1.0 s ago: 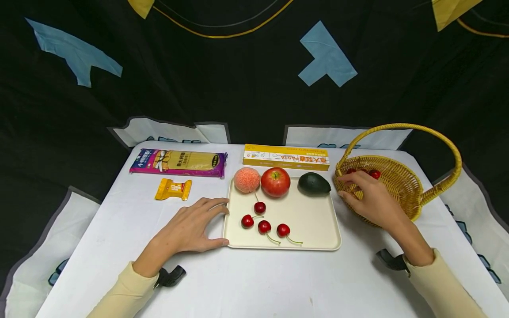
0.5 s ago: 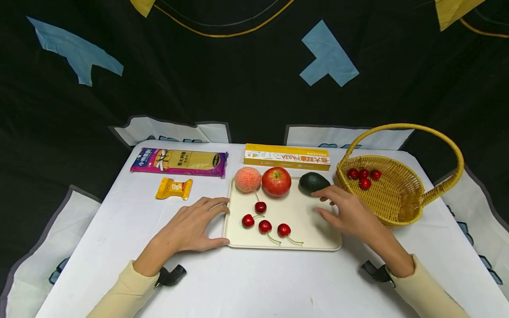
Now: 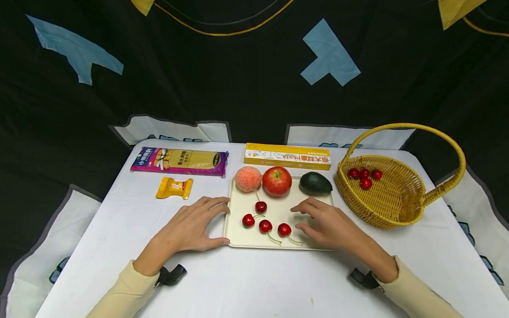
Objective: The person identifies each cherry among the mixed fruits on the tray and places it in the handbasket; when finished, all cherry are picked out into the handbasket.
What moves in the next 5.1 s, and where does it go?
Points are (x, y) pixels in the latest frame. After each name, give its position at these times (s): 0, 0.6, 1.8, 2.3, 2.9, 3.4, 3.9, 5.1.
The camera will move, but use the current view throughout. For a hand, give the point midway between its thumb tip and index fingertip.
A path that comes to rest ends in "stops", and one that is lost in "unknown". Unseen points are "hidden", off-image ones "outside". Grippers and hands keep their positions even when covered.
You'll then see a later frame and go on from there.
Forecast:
red cherry: (284, 230) (284, 230) (302, 215) (331, 193) (358, 183) (370, 177) (373, 176) (366, 181)
right hand: (289, 219) (279, 227) (295, 216) (323, 194) (348, 183) (362, 175) (365, 174) (360, 171)

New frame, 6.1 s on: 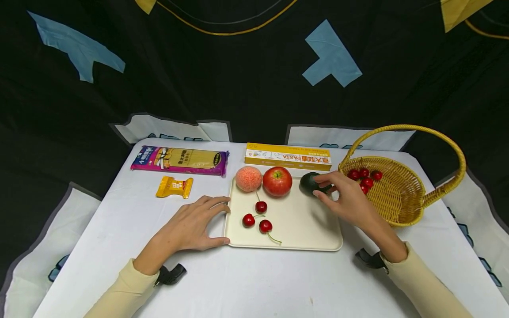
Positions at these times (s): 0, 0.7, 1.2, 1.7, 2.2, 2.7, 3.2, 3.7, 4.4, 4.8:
dark red cherry: (261, 207) (261, 207) (261, 207) (260, 208) (261, 210) (270, 206) (289, 199) (307, 195) (335, 186) (349, 182)
right hand: (309, 187) (276, 203) (261, 209) (253, 213) (255, 213) (264, 209) (281, 202) (301, 197) (330, 189) (342, 183)

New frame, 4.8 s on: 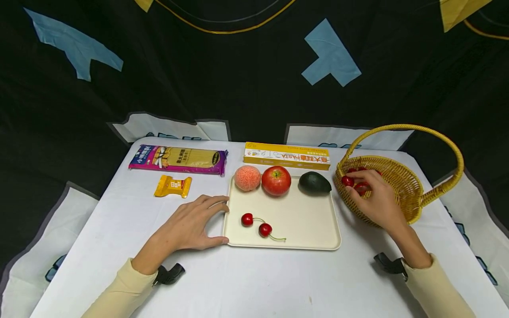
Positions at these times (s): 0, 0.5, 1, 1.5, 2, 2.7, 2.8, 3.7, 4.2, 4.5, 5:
dark red cherry: (348, 181) (358, 178) (356, 179) (356, 183) stops
right hand: (341, 182) (352, 179) (348, 181) (348, 184) (348, 181) (333, 179) (330, 181) (281, 210) (264, 227) (258, 233) (259, 234)

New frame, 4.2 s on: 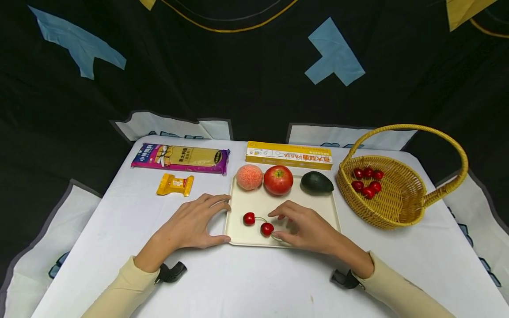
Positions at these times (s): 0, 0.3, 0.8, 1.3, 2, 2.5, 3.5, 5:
red cherry: (266, 229) (267, 230) (268, 231) (276, 221) (309, 191) (334, 179) (357, 178) (366, 182)
right hand: (266, 226) (260, 232) (261, 233) (270, 224) (302, 193) (327, 182) (348, 179) (358, 182)

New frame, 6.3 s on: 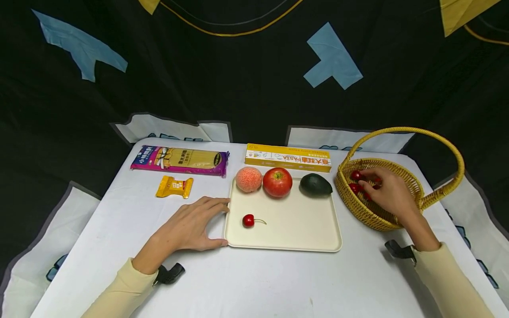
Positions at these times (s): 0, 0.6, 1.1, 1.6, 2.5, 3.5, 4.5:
red cherry: (248, 221) (248, 221) (248, 221) (248, 221) (248, 221) (248, 221) (268, 218)
right hand: (353, 178) (327, 181) (298, 193) (282, 205) (254, 218) (241, 224) (261, 221)

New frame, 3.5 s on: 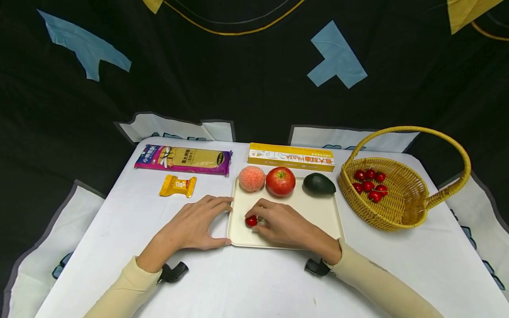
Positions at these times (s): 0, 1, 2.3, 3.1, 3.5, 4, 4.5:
red cherry: (251, 221) (271, 218) (319, 200) (351, 186) (363, 184) (363, 188) (362, 191)
right hand: (245, 223) (264, 220) (312, 201) (343, 188) (352, 184) (354, 189) (354, 191)

